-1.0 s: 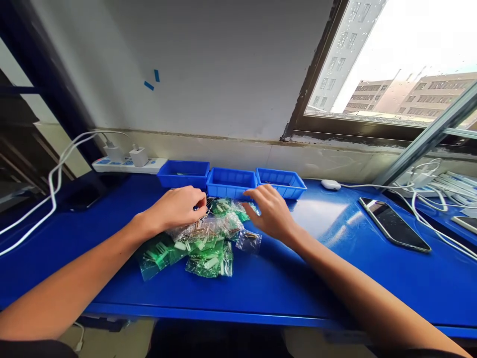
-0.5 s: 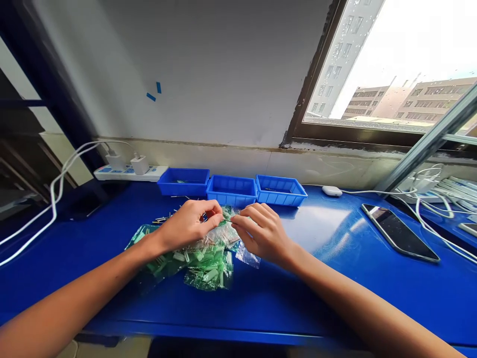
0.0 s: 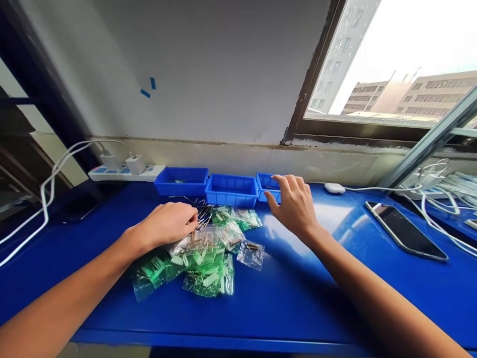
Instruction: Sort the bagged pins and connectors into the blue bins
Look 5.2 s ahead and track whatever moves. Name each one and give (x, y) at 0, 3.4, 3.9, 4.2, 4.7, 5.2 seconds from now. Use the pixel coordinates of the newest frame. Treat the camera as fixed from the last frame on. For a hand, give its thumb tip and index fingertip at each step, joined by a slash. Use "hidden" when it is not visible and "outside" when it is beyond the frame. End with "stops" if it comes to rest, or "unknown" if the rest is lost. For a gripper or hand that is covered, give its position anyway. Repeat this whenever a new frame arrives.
small metal pin: hidden (209, 210) (209, 212) (210, 211) (223, 215) (282, 186)
left hand: (194, 223)/(190, 230) (205, 207)/(203, 211) (207, 210)/(203, 213) (208, 209)/(206, 213) (223, 210)/(215, 225) (187, 197)/(190, 199)

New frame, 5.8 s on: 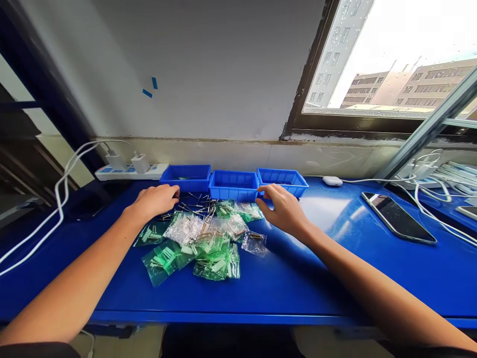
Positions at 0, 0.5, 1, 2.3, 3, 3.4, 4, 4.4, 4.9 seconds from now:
small metal pin: hidden (225, 217) (275, 178) hidden hidden hidden hidden hidden hidden
left hand: (178, 201)/(176, 200) (217, 215)/(214, 221) (192, 194)/(199, 190) (196, 205)/(195, 207) (220, 207)/(223, 208) (193, 199)/(202, 196) (220, 213)/(215, 220) (234, 222)/(227, 231) (199, 200)/(198, 199)
right hand: (259, 199)/(256, 193) (241, 220)/(236, 214) (279, 181)/(279, 184) (266, 191)/(269, 181) (245, 209)/(248, 216) (267, 187)/(271, 180) (239, 222)/(239, 217) (234, 227)/(238, 230) (271, 187)/(273, 177)

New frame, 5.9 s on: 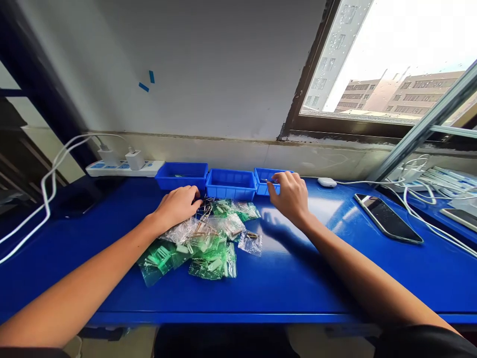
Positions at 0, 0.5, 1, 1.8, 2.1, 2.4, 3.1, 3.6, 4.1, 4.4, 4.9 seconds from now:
left hand: (201, 200)/(199, 199) (206, 206)/(206, 211) (205, 202)/(209, 204) (201, 208)/(199, 213) (218, 213)/(219, 217) (230, 220)/(228, 219) (196, 210)/(194, 214) (224, 221)/(225, 224) (223, 220)/(226, 224) (222, 199)/(220, 204) (197, 198)/(202, 199)
right hand: (270, 184)/(271, 184) (238, 214)/(236, 205) (251, 201)/(252, 207) (240, 212)/(238, 205) (235, 222)/(231, 212) (240, 219)/(236, 222) (274, 184)/(275, 177) (234, 225)/(233, 219) (238, 224)/(234, 225) (246, 210)/(243, 215) (265, 189)/(267, 184)

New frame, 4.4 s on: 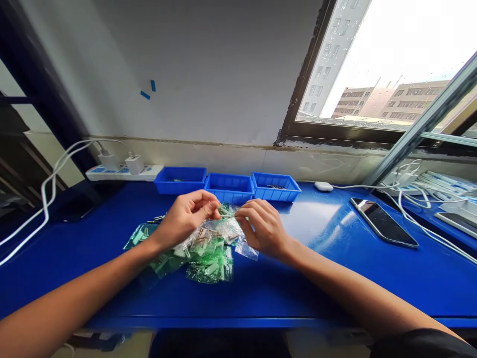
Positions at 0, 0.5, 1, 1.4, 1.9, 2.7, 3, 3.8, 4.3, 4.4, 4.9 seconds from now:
small metal pin: hidden hidden (231, 221) (260, 185) hidden hidden hidden hidden hidden hidden hidden
small metal pin: hidden hidden hidden hidden hidden hidden hidden hidden hidden (203, 204) (227, 212)
left hand: (218, 202)/(217, 207) (195, 202)/(200, 203) (222, 221)/(224, 224) (210, 205)/(203, 210) (196, 204)/(196, 203) (186, 205)/(186, 209) (205, 206)/(209, 206) (201, 199)/(201, 200) (192, 201)/(194, 204) (196, 201)/(198, 205) (221, 213)/(224, 209)
right hand: (242, 213)/(240, 218) (262, 192)/(263, 188) (237, 224)/(234, 222) (264, 192)/(266, 196) (255, 196)/(254, 192) (244, 213)/(241, 212) (238, 215)/(235, 208) (275, 182)/(272, 180) (257, 199)/(255, 186) (248, 209)/(245, 196) (235, 220)/(231, 220)

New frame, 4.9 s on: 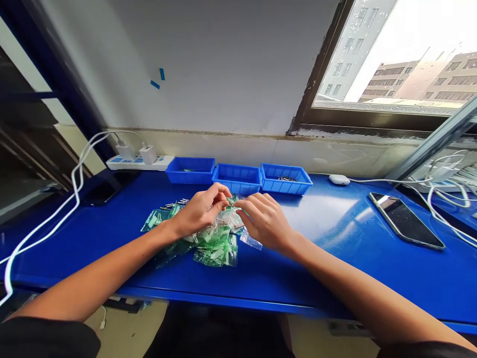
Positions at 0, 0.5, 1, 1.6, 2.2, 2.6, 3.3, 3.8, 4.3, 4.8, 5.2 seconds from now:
small metal pin: (232, 202) (283, 178) hidden hidden hidden hidden hidden hidden hidden hidden hidden
small metal pin: hidden hidden hidden (190, 199) (228, 216) (241, 201) hidden hidden hidden hidden hidden
small metal pin: hidden hidden hidden hidden hidden hidden hidden hidden hidden (229, 213) (269, 177)
left hand: (226, 203)/(229, 200) (200, 197)/(201, 196) (224, 207)/(221, 213) (185, 199)/(185, 199) (225, 211)/(220, 216) (216, 202)/(216, 203) (202, 200)/(202, 202) (220, 207)/(220, 210) (204, 199)/(206, 202) (222, 214)/(222, 213) (209, 195)/(211, 191)
right hand: (239, 210)/(235, 210) (286, 176)/(286, 171) (239, 214)/(238, 207) (278, 178)/(285, 166) (234, 219)/(234, 219) (249, 198)/(249, 205) (242, 207)/(244, 200) (249, 207)/(251, 215) (258, 194)/(256, 189) (236, 218)/(234, 215) (274, 182)/(274, 189)

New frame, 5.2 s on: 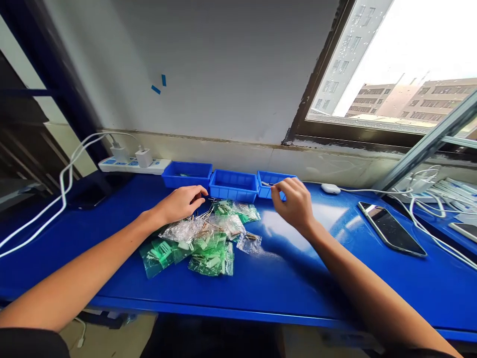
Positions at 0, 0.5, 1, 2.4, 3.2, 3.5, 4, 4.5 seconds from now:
small metal pin: hidden hidden hidden (211, 211) (267, 186) hidden hidden hidden
left hand: (207, 201)/(209, 197) (207, 202)/(208, 202) (205, 200)/(205, 203) (213, 207)/(213, 212) (208, 200)/(208, 200) (205, 203)/(205, 205) (203, 202)/(202, 203) (226, 221)/(224, 224)
right hand: (272, 190)/(271, 197) (262, 195)/(262, 189) (250, 205)/(249, 199) (246, 208)/(246, 200) (272, 187)/(269, 192) (279, 186)/(278, 181) (244, 209)/(241, 203) (243, 218)/(233, 216)

